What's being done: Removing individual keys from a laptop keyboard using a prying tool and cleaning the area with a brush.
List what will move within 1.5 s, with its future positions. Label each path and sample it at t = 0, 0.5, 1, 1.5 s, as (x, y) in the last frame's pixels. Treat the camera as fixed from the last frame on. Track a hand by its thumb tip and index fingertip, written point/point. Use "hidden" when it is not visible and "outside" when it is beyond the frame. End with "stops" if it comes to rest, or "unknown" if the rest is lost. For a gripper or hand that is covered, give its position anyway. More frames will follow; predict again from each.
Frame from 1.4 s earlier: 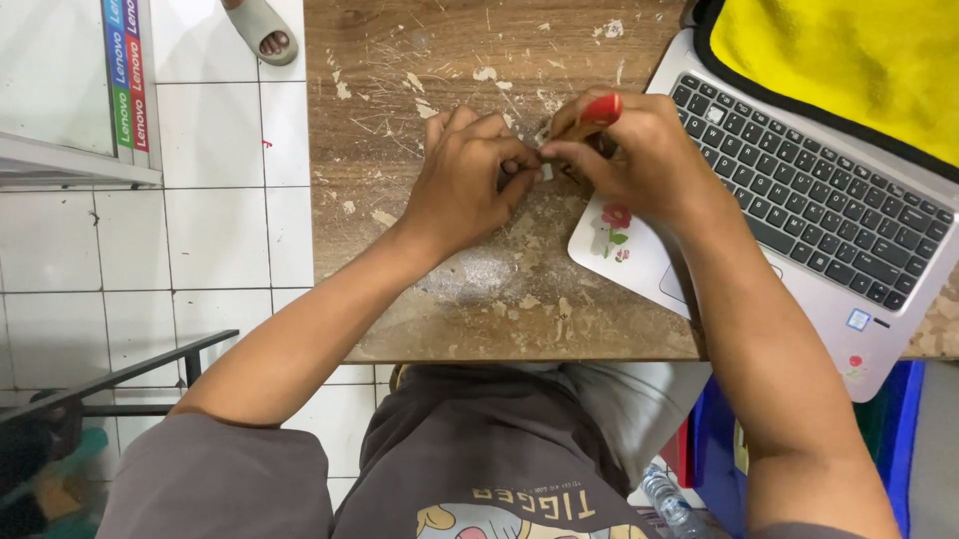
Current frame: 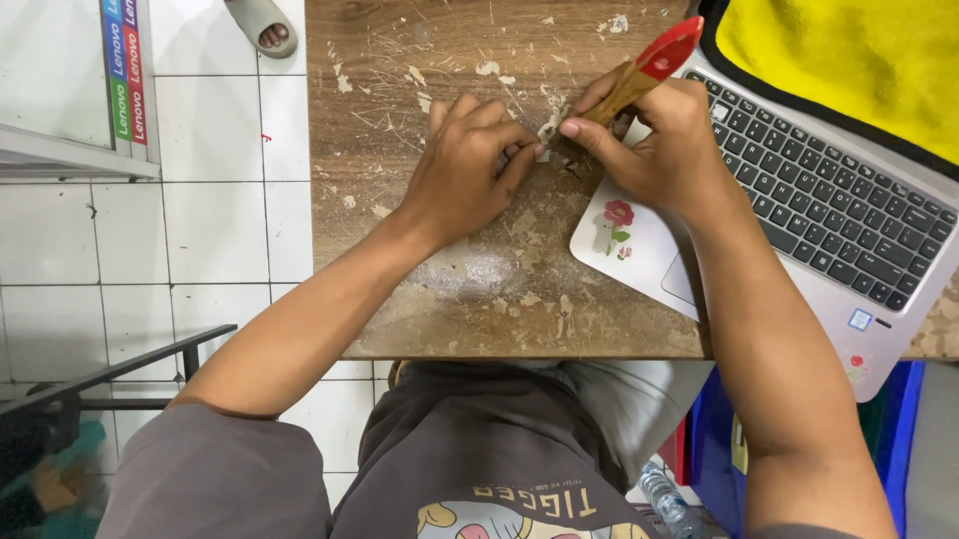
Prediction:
wooden brush with red tip: (626, 90) (592, 119) (583, 126) (627, 90)
left hand: (540, 157)/(533, 158) (537, 172)/(528, 171) (544, 175)/(527, 175) (547, 180)/(528, 175)
right hand: (559, 126)/(574, 113) (540, 162)/(551, 145) (535, 176)/(543, 156) (566, 110)/(583, 101)

